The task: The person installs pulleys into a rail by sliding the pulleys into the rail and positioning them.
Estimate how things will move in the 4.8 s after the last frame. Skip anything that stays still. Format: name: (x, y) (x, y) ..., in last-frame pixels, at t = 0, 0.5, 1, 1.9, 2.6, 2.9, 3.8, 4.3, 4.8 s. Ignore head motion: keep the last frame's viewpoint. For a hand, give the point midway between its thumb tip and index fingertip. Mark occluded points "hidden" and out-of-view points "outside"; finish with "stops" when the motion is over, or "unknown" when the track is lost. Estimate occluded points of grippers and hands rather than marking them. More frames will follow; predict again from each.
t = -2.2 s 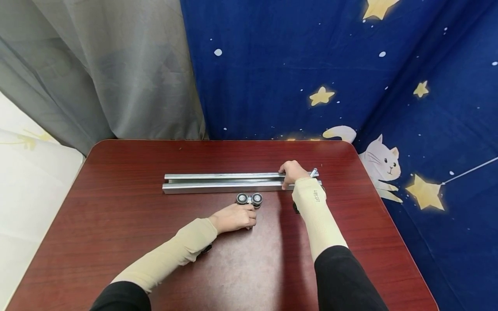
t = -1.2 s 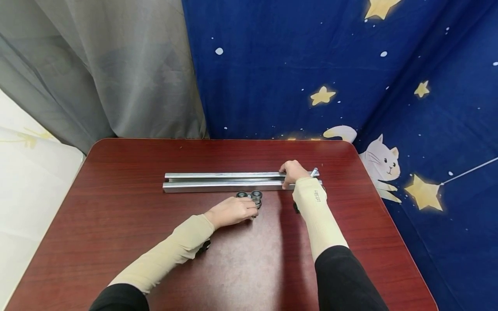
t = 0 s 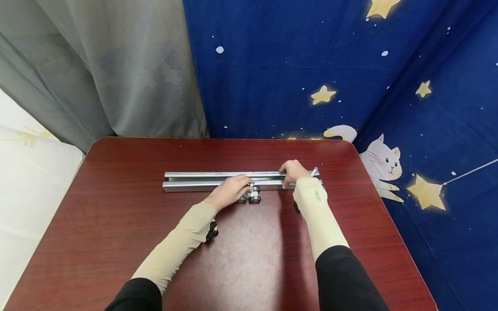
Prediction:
metal four-wheel pulley with bolt: (251, 195) (251, 195) (251, 195) (251, 195) (246, 198) (236, 199) (203, 199) (187, 199) (173, 200)
left hand: (249, 187) (248, 184) (248, 187) (248, 187) (240, 188) (230, 190) (192, 188) (175, 189) (159, 189)

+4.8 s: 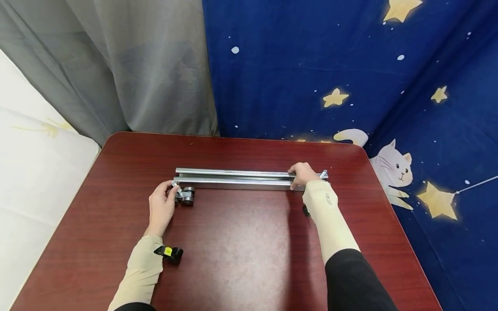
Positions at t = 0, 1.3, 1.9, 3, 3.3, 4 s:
metal four-wheel pulley with bolt: (184, 196) (159, 185) (162, 179) (169, 177) (173, 177) (178, 175)
left hand: (171, 185) (142, 173) (145, 167) (156, 165) (160, 165) (167, 165)

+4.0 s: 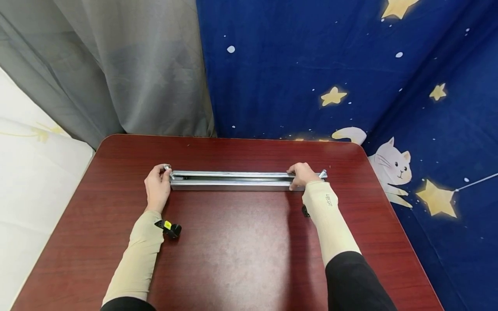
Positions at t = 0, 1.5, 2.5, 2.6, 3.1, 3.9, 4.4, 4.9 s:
metal four-wheel pulley with bolt: (174, 178) (181, 176) (181, 176) (181, 176) (181, 176) (181, 177) (181, 177) (187, 176)
left hand: (163, 167) (176, 179) stops
right hand: (284, 181) (284, 182) (277, 183) (267, 181) (198, 170) (172, 169) (168, 167) (178, 167)

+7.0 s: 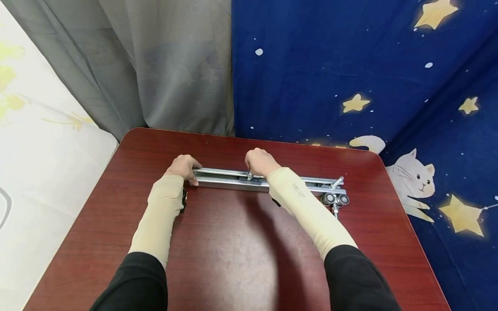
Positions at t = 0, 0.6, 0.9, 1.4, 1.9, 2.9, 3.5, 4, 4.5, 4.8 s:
metal four-wheel pulley with bolt: (250, 178) (260, 180) (266, 180) (273, 180) stops
left hand: (194, 175) (194, 175) (194, 175) (195, 175) (194, 176) (194, 177) (206, 177) (276, 202) (326, 230) (327, 230)
right hand: (249, 170) (261, 171) (269, 171) (276, 172) (276, 175) (297, 184) stops

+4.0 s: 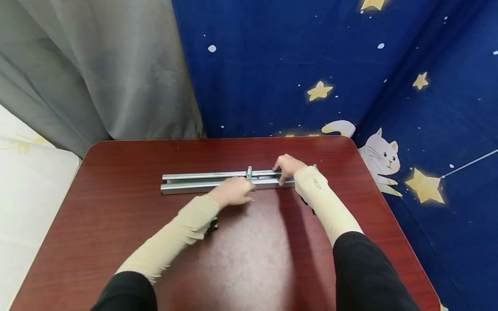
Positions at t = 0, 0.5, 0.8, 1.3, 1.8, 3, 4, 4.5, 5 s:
metal four-wheel pulley with bolt: hidden hidden hidden hidden hidden (283, 220) (251, 215) stops
left hand: (249, 197) (300, 219) (302, 219) (311, 201) (313, 211) (271, 240) (247, 218) (246, 209) (246, 210)

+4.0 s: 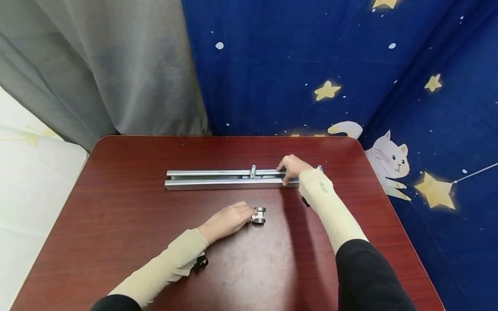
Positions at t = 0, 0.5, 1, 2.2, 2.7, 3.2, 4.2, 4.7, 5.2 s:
metal four-wheel pulley with bolt: (255, 215) (252, 213) (253, 213) (247, 211) (225, 202) (199, 200) (155, 197) (148, 189) (150, 182)
left hand: (250, 218) (249, 208) (249, 209) (241, 204) (217, 195) (188, 192) (141, 187) (133, 180) (135, 174)

